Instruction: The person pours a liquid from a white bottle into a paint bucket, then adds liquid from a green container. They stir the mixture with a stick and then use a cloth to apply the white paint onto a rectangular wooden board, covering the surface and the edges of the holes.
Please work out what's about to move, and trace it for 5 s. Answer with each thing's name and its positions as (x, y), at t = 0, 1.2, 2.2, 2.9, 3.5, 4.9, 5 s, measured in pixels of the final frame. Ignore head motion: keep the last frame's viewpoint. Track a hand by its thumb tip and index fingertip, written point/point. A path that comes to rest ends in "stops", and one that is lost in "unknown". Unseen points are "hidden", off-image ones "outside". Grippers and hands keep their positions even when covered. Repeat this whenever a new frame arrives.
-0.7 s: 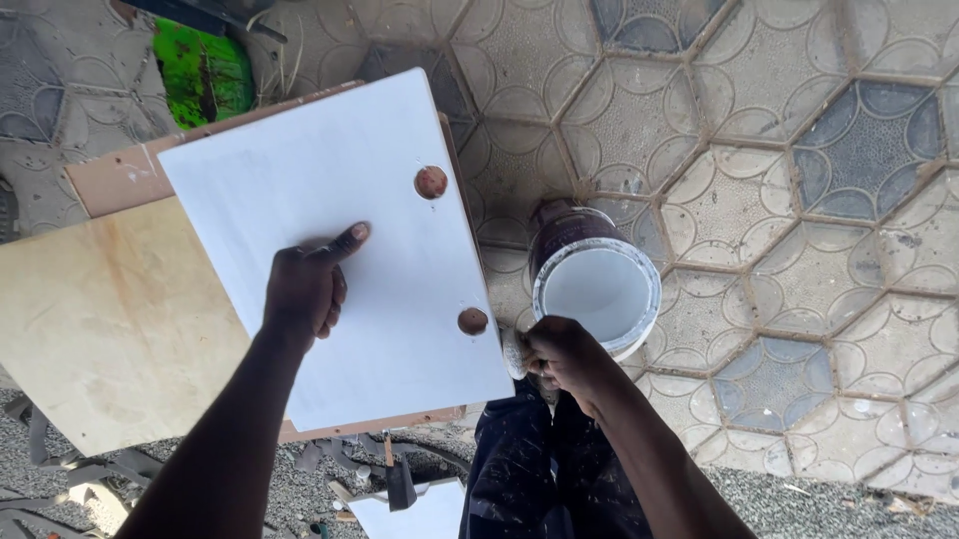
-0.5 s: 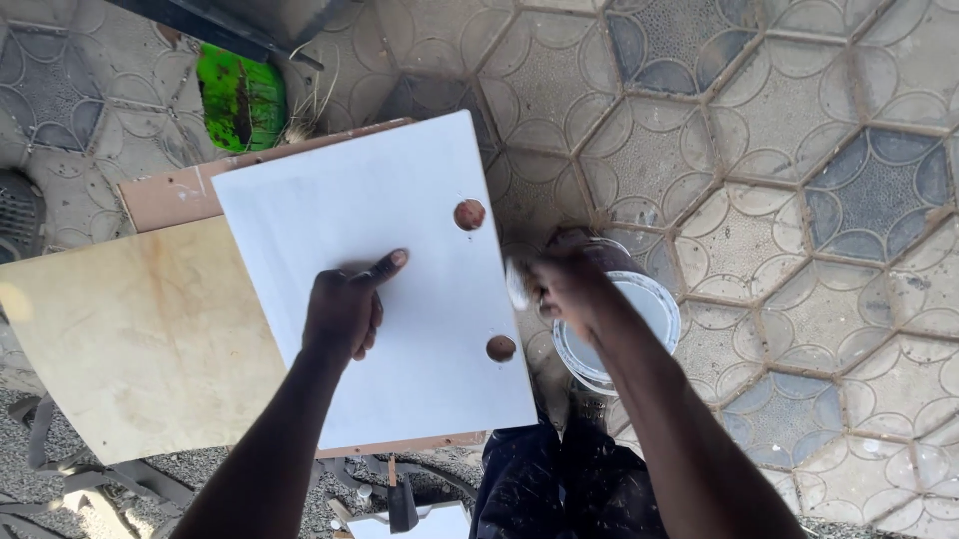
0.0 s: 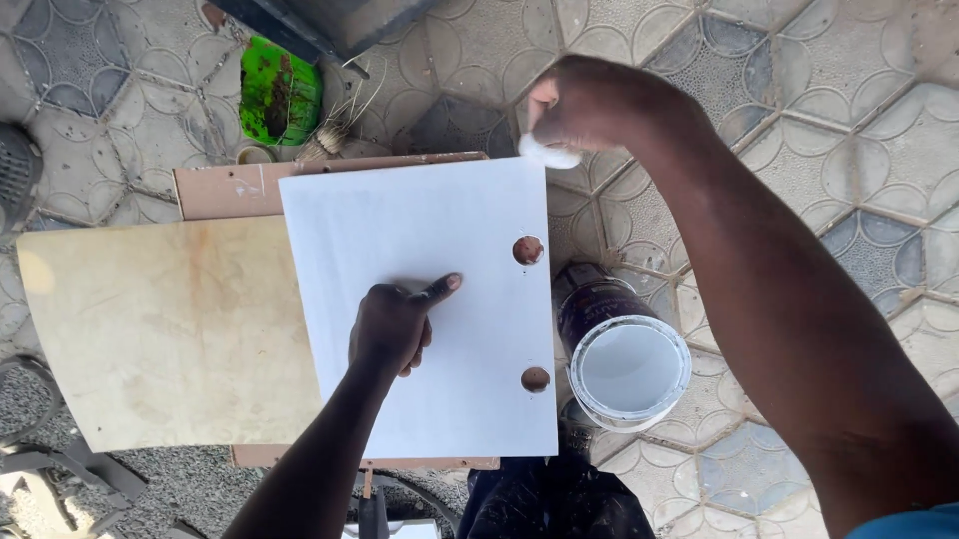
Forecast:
white painted board with two holes: (423, 308) (419, 305) (379, 330) (404, 337) (398, 330) (423, 346) (423, 345)
paint-soaked cloth pad: (550, 150) (624, 270) (618, 340) (612, 338) (593, 368) (570, 471) (581, 478)
left hand: (461, 277)/(420, 343) (267, 253)/(317, 286) (446, 201)/(397, 221) (471, 192)/(424, 224) (455, 184)/(429, 210) (460, 297)/(428, 349) (460, 297)/(427, 351)
right hand: (555, 132)/(545, 136) (648, 284)/(645, 294) (610, 345)/(611, 349) (614, 334)/(607, 341) (604, 363)/(603, 368) (586, 465)/(579, 465) (584, 479)/(582, 472)

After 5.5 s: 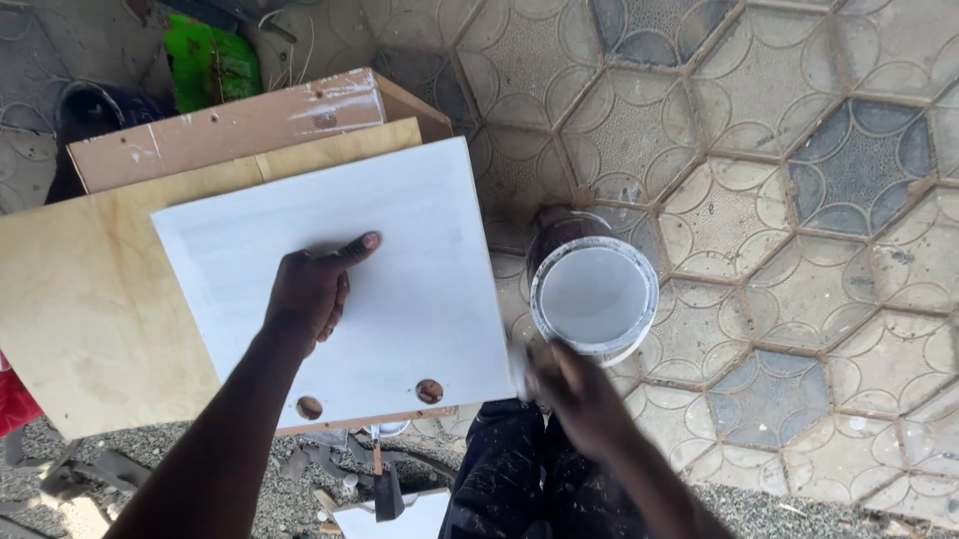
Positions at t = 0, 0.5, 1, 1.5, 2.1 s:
white painted board with two holes: (345, 284) (335, 283) (315, 296) (306, 299) (304, 300)
paint-soaked cloth pad: (521, 367) (479, 144) (490, 317) (494, 381) (495, 25)
left hand: (379, 235)/(340, 290) (379, 232)/(335, 297) (370, 237)/(334, 305) (361, 237)/(341, 302) (366, 236)/(328, 307)
right hand: (529, 354)/(532, 362) (490, 139)/(500, 147) (519, 330)/(477, 305) (497, 389)/(504, 393) (502, 33)/(497, 19)

